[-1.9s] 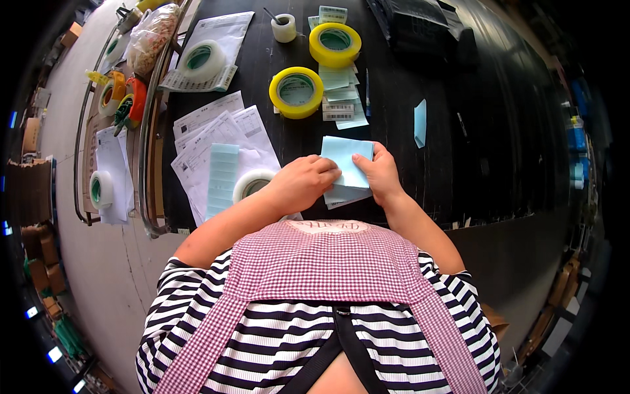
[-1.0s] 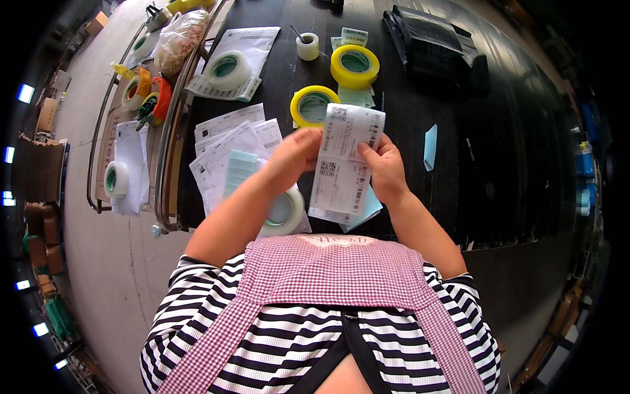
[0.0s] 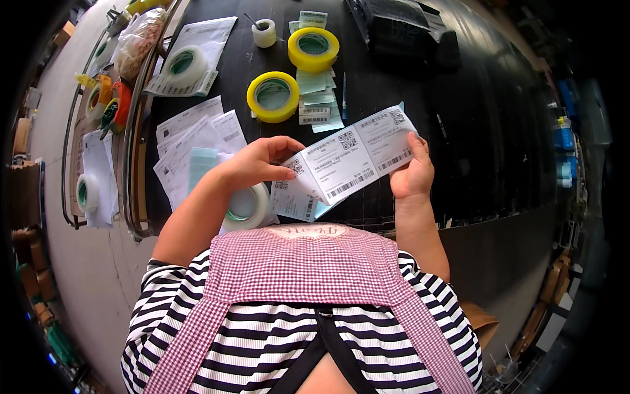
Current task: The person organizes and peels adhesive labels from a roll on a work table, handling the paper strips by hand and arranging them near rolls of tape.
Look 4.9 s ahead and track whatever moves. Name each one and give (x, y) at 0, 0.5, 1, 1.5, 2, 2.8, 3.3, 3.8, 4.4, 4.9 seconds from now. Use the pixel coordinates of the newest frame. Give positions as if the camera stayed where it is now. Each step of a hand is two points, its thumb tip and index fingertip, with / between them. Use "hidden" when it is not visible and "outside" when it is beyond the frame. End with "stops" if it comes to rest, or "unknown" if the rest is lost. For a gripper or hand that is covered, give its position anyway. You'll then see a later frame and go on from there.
left hand: (295, 176)/(306, 154) (301, 182)/(313, 166) (317, 173)/(321, 161) (334, 145)/(329, 147) (322, 152)/(317, 153) (309, 151)/(304, 155) (308, 149)/(299, 152) stops
right hand: (414, 134)/(411, 134) (433, 130)/(428, 125) (431, 129)/(421, 118) (430, 147)/(422, 138) (421, 164)/(405, 166) (396, 143)/(397, 144) stops

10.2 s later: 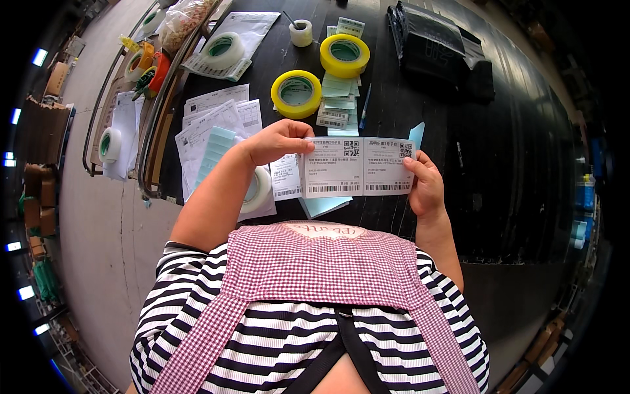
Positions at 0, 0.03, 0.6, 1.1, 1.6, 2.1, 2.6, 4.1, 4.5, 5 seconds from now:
folded strip of printed labels: (337, 166) (337, 166) (337, 166) (337, 167) (338, 167) (337, 168) (337, 167) (337, 169) (328, 183) (314, 189)
left hand: (315, 149)/(309, 152) (315, 149)/(309, 152) (316, 149)/(309, 151) (315, 149)/(309, 152) (316, 150)/(308, 152) (315, 151)/(308, 152) (316, 149)/(309, 152) (318, 151)/(310, 152) (314, 167)/(313, 167) (335, 173)/(328, 163)
right hand: (409, 159)/(406, 157) (409, 159)/(406, 157) (408, 157)/(405, 156) (409, 157)/(404, 155) (409, 158)/(405, 155) (408, 159)/(405, 157) (408, 158)/(404, 157) (409, 161)/(404, 158) (378, 163)/(372, 144) (345, 165)/(347, 165)

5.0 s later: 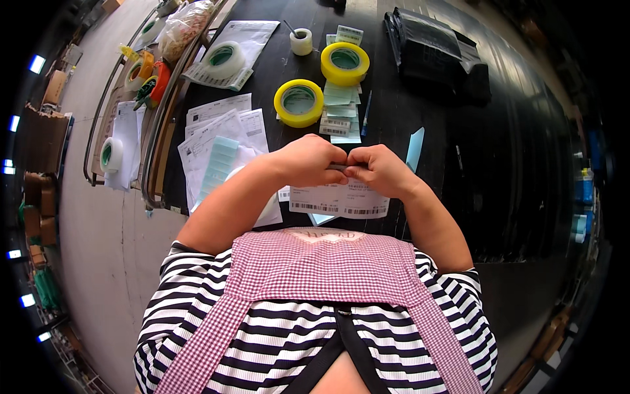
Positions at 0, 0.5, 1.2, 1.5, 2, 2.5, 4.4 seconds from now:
folded strip of printed labels: (320, 197) (319, 194) (308, 169) (301, 160) (315, 130) (341, 152) (310, 154)
single white barcode label: (367, 200) (364, 197) (375, 178) (357, 186) (333, 195) stops
left hand: (339, 180)/(333, 171) (342, 169)/(336, 166) (309, 155)/(299, 156) (298, 142)/(281, 148) (309, 107)/(307, 115) (330, 159)/(322, 138) (251, 145)/(245, 146)
right hand: (350, 172)/(351, 172) (348, 161)/(347, 171) (374, 165)/(380, 171) (366, 178)/(362, 174) (341, 186)/(339, 161) (362, 149)/(361, 140) (386, 145)/(378, 141)

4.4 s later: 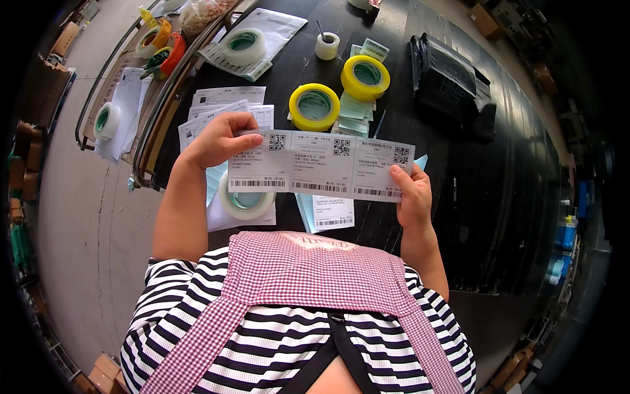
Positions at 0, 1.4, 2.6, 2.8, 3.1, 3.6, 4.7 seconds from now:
folded strip of printed labels: (321, 164) (322, 164) (304, 162) (303, 161) (305, 162) (307, 159) (313, 157)
left hand: (262, 143)/(255, 141) (267, 143)/(257, 143) (235, 149)/(235, 132) (235, 149)/(236, 131) (230, 144)/(236, 128) (233, 142)/(237, 128) (272, 129)/(284, 133)
right hand: (396, 169)/(388, 164) (396, 169)/(389, 163) (416, 169)/(409, 164) unknown

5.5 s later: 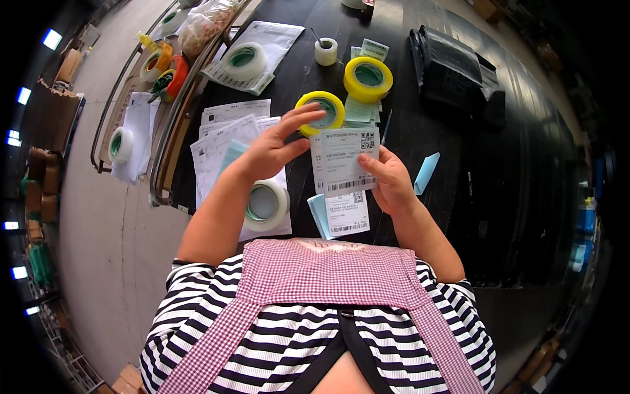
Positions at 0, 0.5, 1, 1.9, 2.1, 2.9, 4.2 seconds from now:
folded strip of printed labels: (345, 161) (346, 161) (337, 189) (316, 182) (313, 172) (266, 97) (177, 108)
single white barcode label: hidden hidden hidden (367, 183) (375, 180) (396, 155) (247, 176)
left hand: (310, 145)/(323, 121) (336, 148)/(333, 149) (346, 170)/(351, 165) (334, 158)/(328, 154) (316, 151)/(309, 148) (247, 78)/(248, 83) (124, 105)/(131, 88)
right hand: (366, 155)/(356, 147) (377, 158)/(374, 141) (361, 162)/(358, 150) (368, 172)/(374, 175) (375, 167)/(380, 171) (403, 144)/(403, 150) (255, 160)/(253, 155)

